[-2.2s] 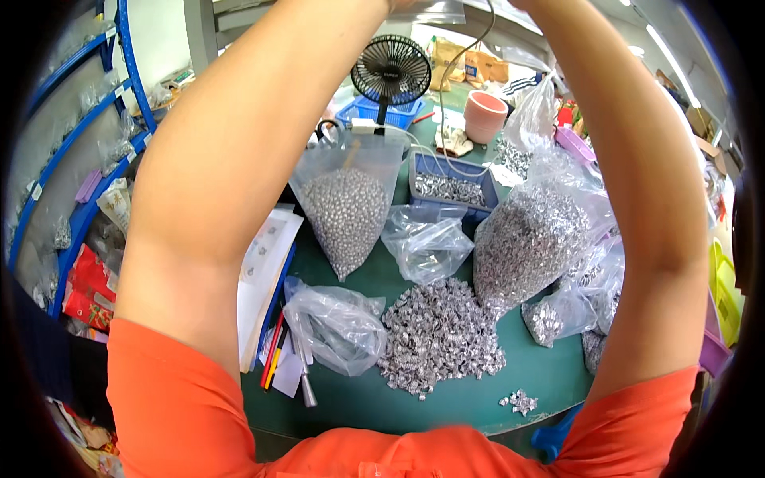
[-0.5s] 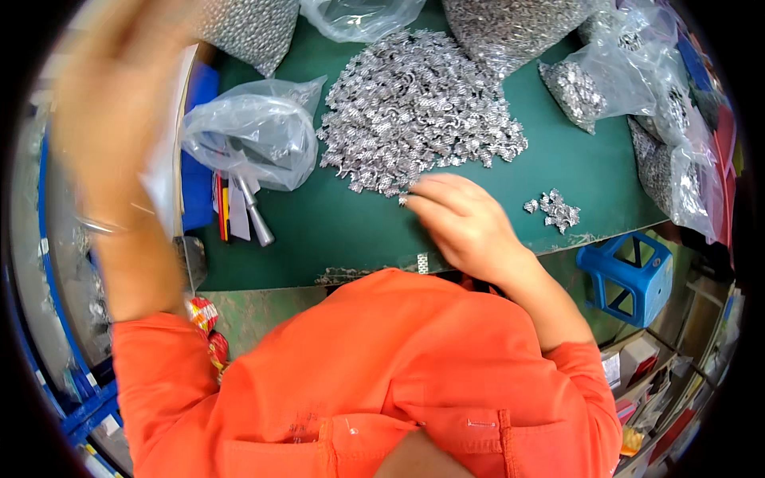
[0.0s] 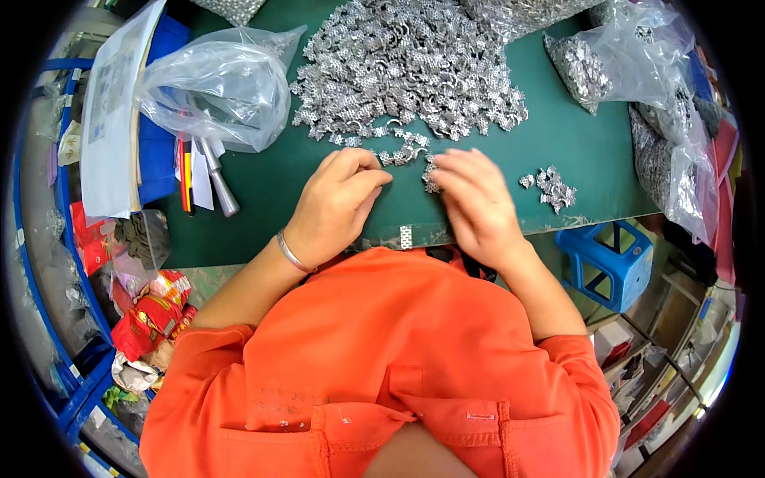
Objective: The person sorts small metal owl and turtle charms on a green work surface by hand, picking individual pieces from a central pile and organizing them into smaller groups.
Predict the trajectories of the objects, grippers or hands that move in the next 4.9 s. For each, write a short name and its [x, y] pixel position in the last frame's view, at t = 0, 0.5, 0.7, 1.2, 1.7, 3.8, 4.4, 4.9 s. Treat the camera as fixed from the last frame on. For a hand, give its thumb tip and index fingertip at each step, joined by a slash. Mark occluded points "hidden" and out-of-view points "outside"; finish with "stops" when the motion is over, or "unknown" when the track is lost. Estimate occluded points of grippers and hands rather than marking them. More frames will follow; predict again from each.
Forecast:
left hand: [373, 196]/[386, 166] [390, 176]/[394, 157] [406, 191]/[412, 172] [407, 208]/[414, 196] [400, 216]/[403, 209] [407, 191]/[466, 218] unknown
right hand: [447, 197]/[437, 175] [430, 188]/[429, 173] [456, 174]/[459, 167] [432, 202]/[432, 196] [457, 166]/[458, 159] [484, 190]/[489, 190] [460, 188]/[465, 188] [492, 172]/[494, 167]

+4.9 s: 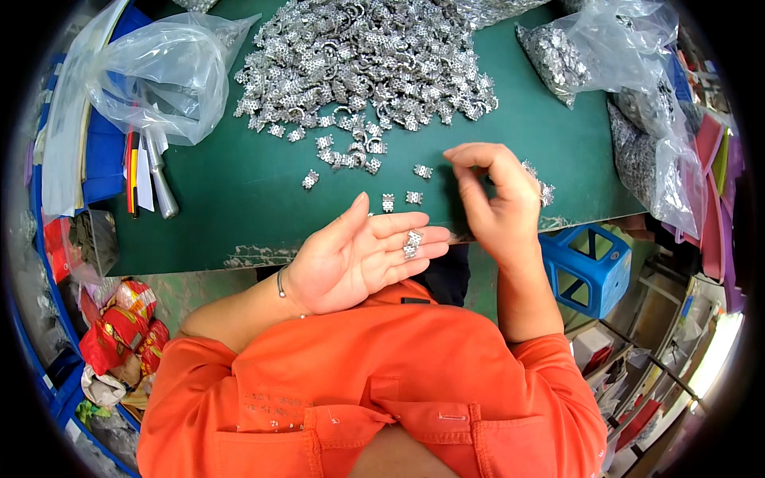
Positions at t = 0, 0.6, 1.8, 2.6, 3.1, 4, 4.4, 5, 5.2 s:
bunch of silver charms: [412, 245] hidden [406, 251] [398, 252] [391, 265] [389, 263] [383, 251] [384, 245] [384, 245]
small silver charm: [388, 202] [388, 202] [388, 202] [388, 202] [389, 250] hidden hidden hidden hidden
small silver charm: [370, 215] [370, 215] [370, 215] [370, 215] [370, 215] [422, 211] stops
small silver charm: [414, 197] [414, 197] [414, 197] [402, 242] hidden hidden hidden hidden hidden
right hand: [458, 167]/[459, 161] [447, 168]/[451, 160] [438, 195]/[444, 192] [418, 230]/[420, 226] [399, 233]/[400, 230] [430, 227]/[429, 218] [394, 183]/[367, 174] [445, 152]/[437, 136] [405, 183]/[402, 165]

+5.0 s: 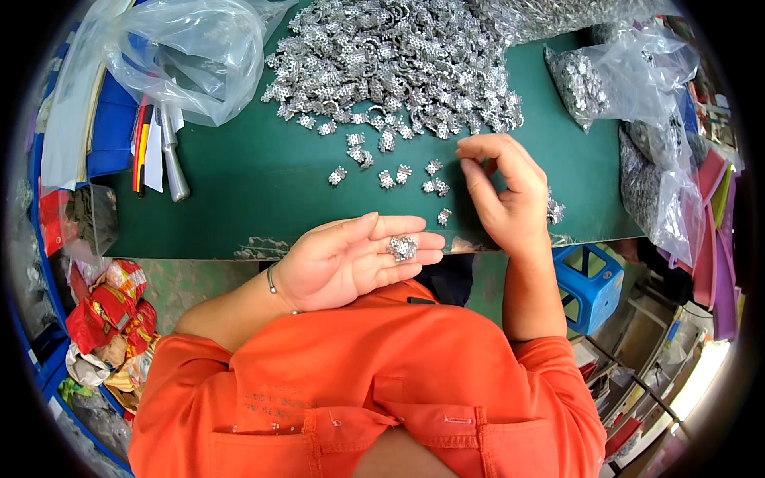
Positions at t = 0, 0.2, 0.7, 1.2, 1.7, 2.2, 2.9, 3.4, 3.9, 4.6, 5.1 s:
small silver charm: [386, 179] [386, 179] [386, 179] [386, 179] [527, 194] hidden hidden hidden hidden hidden hidden
small silver charm: [441, 188] [441, 188] [441, 188] [441, 188] [441, 188] [441, 188] [441, 188] [470, 185] [468, 186] hidden hidden
small silver charm: [429, 186] [429, 186] [429, 186] [429, 186] [429, 186] [429, 186] [429, 186] [429, 186] [429, 186] [449, 185] [450, 190]
right hand: [469, 163]/[465, 147] [427, 189]/[429, 172] [415, 169]/[418, 163] [409, 177]/[411, 175] [536, 188]/[539, 186] [441, 167]/[445, 157] [474, 166]/[475, 166] [475, 177]/[483, 172] [477, 179]/[485, 178] [466, 195]/[468, 194] [465, 185]/[474, 180]

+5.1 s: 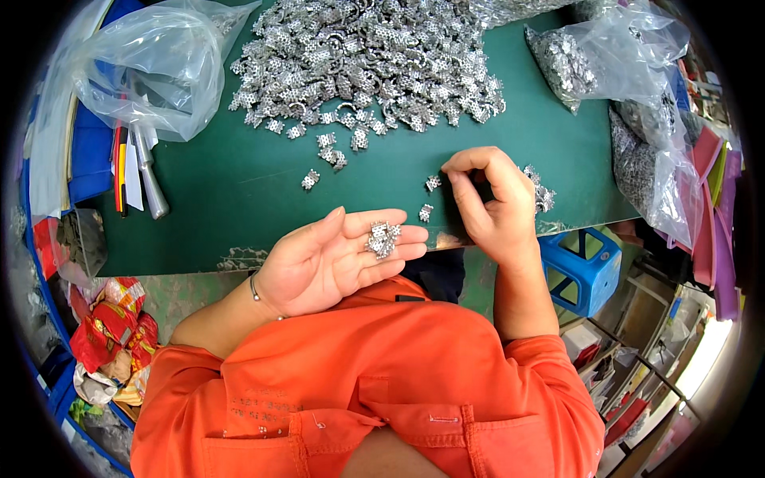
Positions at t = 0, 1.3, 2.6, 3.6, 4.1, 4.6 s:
right hand: [448, 177]/[457, 171] [488, 175]/[481, 160] [427, 169]/[430, 160] [457, 146]/[457, 135] [483, 152]/[481, 147] [501, 164]/[505, 157]

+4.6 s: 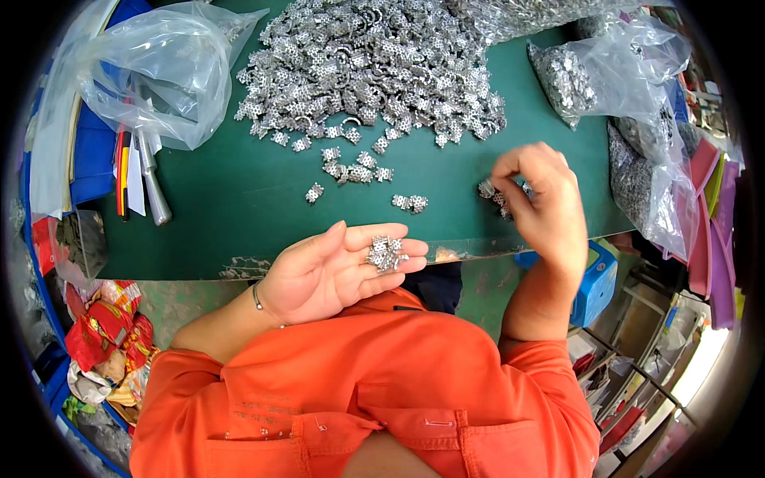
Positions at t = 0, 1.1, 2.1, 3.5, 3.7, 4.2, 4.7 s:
right hand: [501, 180]/[504, 174] [500, 174]/[500, 162] [491, 157]/[488, 147] [488, 144]/[487, 137] [470, 155]/[476, 149] [463, 183]/[464, 174] [462, 165]/[461, 155]

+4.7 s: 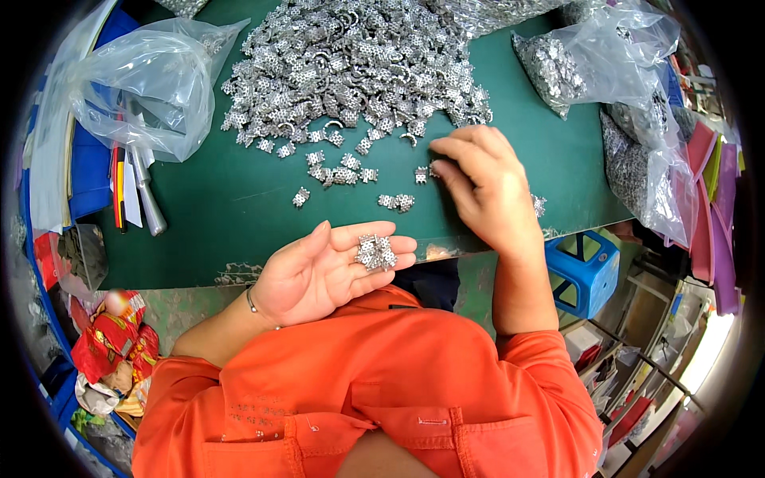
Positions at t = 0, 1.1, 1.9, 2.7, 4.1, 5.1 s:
small silver charm: [405, 202] [405, 202] [402, 194] [426, 199] [426, 199] hidden
small silver charm: [421, 174] [421, 174] hidden [426, 170] [489, 181] hidden
right hand: [448, 161]/[445, 151] [431, 200]/[431, 194] [408, 197]/[413, 188] [439, 171]/[442, 165] [501, 180]/[500, 175] [432, 180]/[432, 174]

